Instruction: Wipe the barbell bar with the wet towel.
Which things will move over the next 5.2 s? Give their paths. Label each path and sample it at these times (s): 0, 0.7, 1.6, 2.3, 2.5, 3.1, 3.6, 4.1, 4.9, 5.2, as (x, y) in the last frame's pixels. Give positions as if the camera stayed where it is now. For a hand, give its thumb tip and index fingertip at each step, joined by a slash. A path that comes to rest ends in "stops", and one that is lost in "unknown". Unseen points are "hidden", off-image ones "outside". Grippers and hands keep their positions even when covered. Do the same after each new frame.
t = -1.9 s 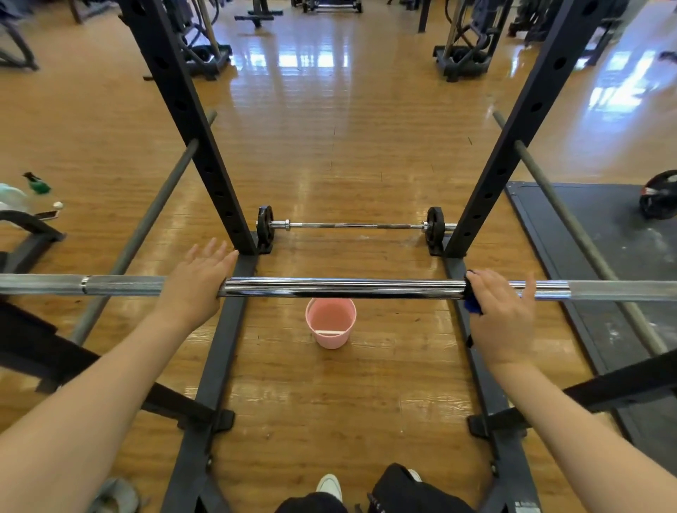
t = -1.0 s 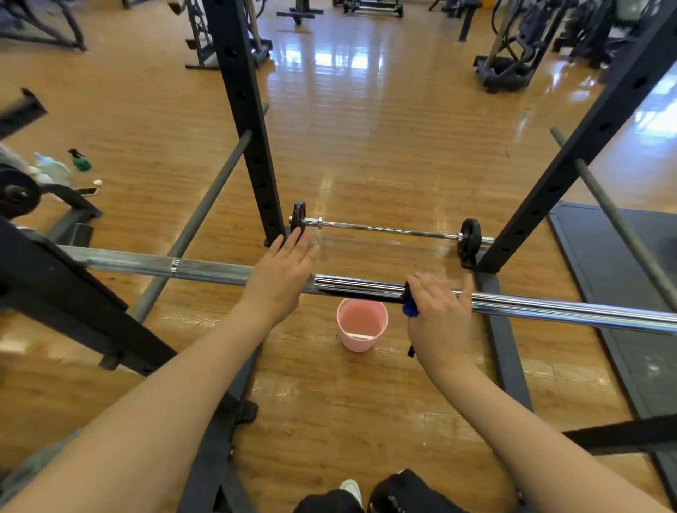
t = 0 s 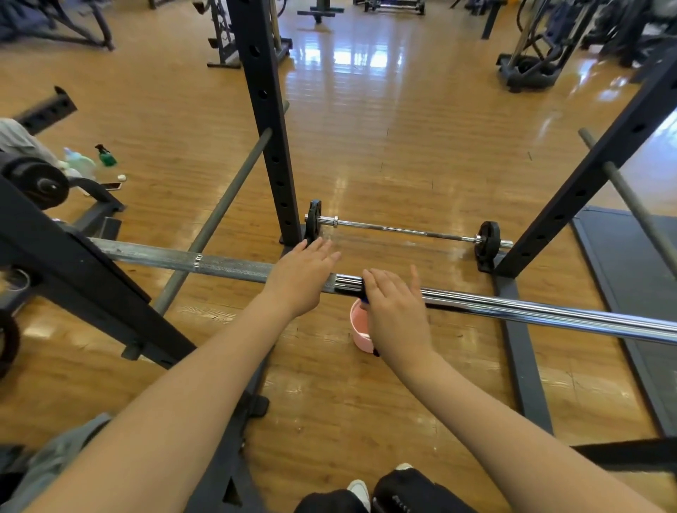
blue and black towel: (365, 297) (340, 292) (385, 297) (394, 300) (341, 292) (349, 293) (354, 295) (409, 302) (459, 305) (511, 311)
left hand: (314, 275)/(343, 236) (315, 274)/(340, 236) (303, 276)/(337, 237) (316, 275)/(332, 247) (316, 275)/(342, 240) (317, 278)/(348, 243) (319, 276)/(346, 240) (333, 283)/(342, 232) (327, 283)/(331, 258) (332, 277)/(338, 248)
right hand: (370, 303)/(371, 272) (352, 300)/(345, 271) (389, 299)/(388, 278) (398, 297)/(398, 277) (352, 292)/(348, 270) (351, 302)/(355, 276) (364, 292)/(358, 271) (411, 306)/(413, 284) (469, 327)/(466, 290) (522, 328)/(519, 295)

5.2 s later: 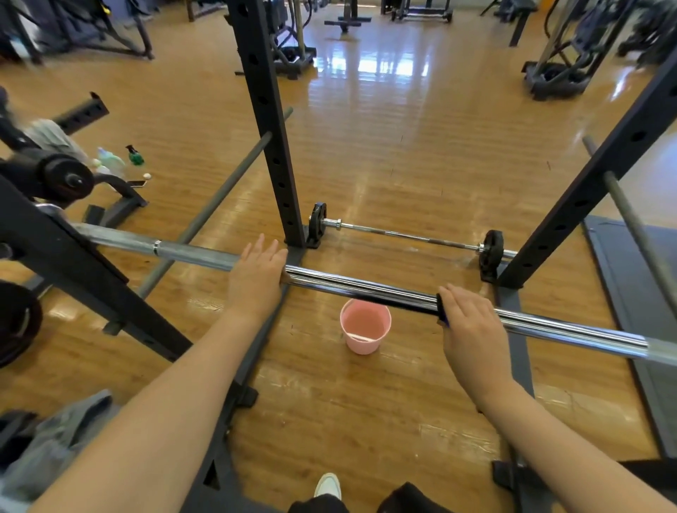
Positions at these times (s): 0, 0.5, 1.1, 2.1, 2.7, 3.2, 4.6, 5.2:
blue and black towel: (441, 309) (300, 305) (282, 303) (273, 281) (296, 289) (352, 298) (534, 344) (309, 295)
left hand: (273, 266)/(283, 240) (272, 267)/(285, 229) (270, 264)/(276, 227) (269, 271)/(278, 238) (271, 271)/(278, 240) (263, 272)/(272, 240) (365, 327)/(371, 275) (236, 298)/(255, 252)
right hand: (451, 326)/(448, 293) (307, 307)/(305, 272) (295, 297)/(287, 265) (293, 286)/(286, 270) (311, 290)/(305, 268) (371, 306)/(363, 282) (544, 347)/(541, 315) (314, 284)/(318, 268)

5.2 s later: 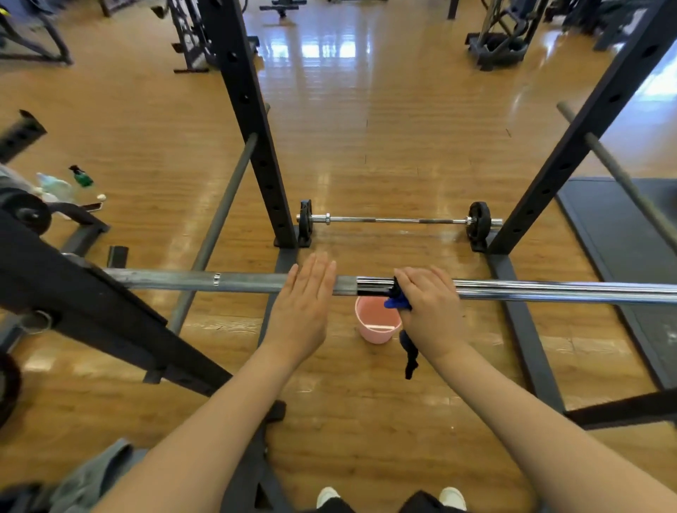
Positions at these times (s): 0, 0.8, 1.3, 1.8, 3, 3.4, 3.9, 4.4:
blue and black towel: (399, 303) (451, 304) (602, 310) (634, 313) (371, 300) (568, 308) (667, 311) (546, 327)
left hand: (309, 319)/(323, 267) (359, 325)/(360, 272) (509, 316)/(485, 280) (491, 331)/(504, 281) (351, 300)/(360, 252) (417, 300)/(417, 248) (449, 319)/(442, 271) (416, 336)/(426, 281)
right hand: (405, 291)/(398, 273) (462, 305)/(453, 277) (613, 313)/(604, 282) (649, 311)/(640, 285) (383, 301)/(369, 273) (587, 312)/(574, 282) (675, 309)/(671, 288) (563, 301)/(536, 278)

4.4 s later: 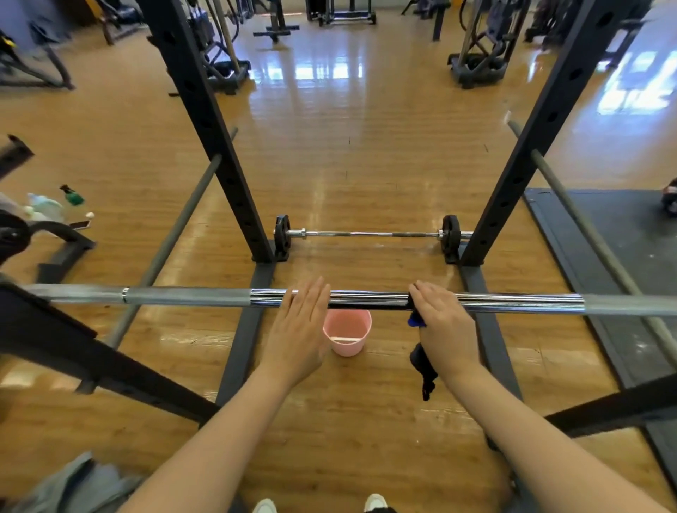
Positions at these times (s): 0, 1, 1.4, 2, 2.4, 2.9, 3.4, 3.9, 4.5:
blue and black towel: (418, 333) (165, 294) (162, 312) (148, 309) outside outside outside outside outside
left hand: (310, 344)/(319, 292) (171, 294)/(186, 285) (153, 292)/(169, 290) (102, 339)/(117, 301) outside outside outside outside outside
right hand: (429, 309)/(416, 288) (173, 296)/(150, 266) (146, 325)/(174, 283) (157, 317)/(143, 295) outside outside outside outside outside

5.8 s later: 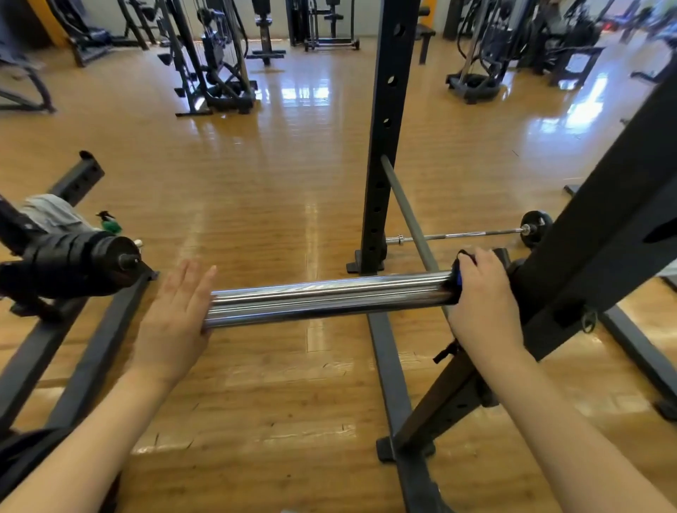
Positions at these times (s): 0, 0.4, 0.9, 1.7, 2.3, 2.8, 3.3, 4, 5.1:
blue and black towel: (457, 286) (456, 288) (458, 276) (463, 303) (465, 293) (457, 288) (462, 297) (466, 322) (439, 293)
left hand: (192, 325)/(204, 269) (198, 343)/(212, 275) (198, 338)/(209, 270) (203, 332)/(214, 267) (209, 325)/(215, 258) (208, 327)/(214, 262) (206, 328)/(213, 260) (205, 332)/(213, 264) (208, 327)/(213, 263)
right hand: (460, 297)/(459, 257) (461, 299)/(459, 272) (464, 277)/(453, 252) (472, 323)/(474, 280) (479, 318)/(479, 272) (470, 311)/(469, 264) (478, 315)/(466, 273) (452, 277)/(454, 261) (446, 307)/(444, 258)

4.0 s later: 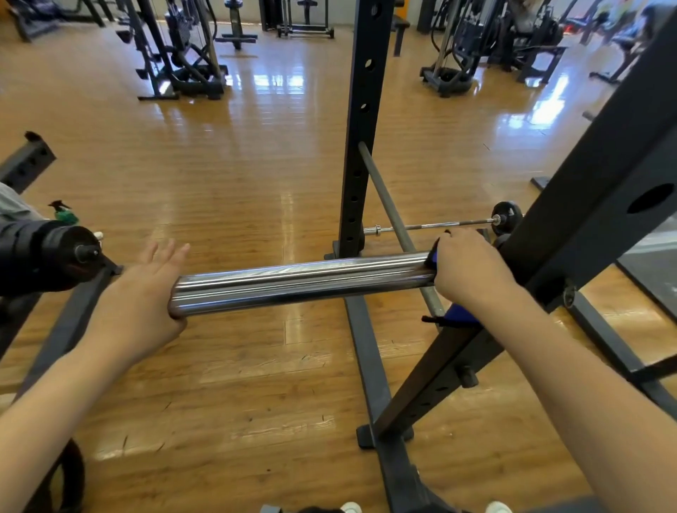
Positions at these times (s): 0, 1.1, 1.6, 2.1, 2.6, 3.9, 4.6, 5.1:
blue and black towel: (450, 301) (423, 273) (431, 256) (434, 275) (438, 274) (432, 298) (434, 301) (431, 290)
left hand: (174, 321)/(182, 247) (178, 315)/(182, 245) (180, 325)/(190, 262) (177, 324)/(180, 244) (166, 314)/(173, 246) (180, 311)/(192, 248) (171, 296)/(173, 259) (173, 313)/(182, 244)
right hand: (436, 256)/(438, 240) (429, 287)/(428, 237) (441, 270)/(433, 232) (444, 279)/(422, 229) (443, 282)/(427, 220) (446, 303)/(435, 264) (451, 299)/(436, 264) (437, 299)/(433, 257)

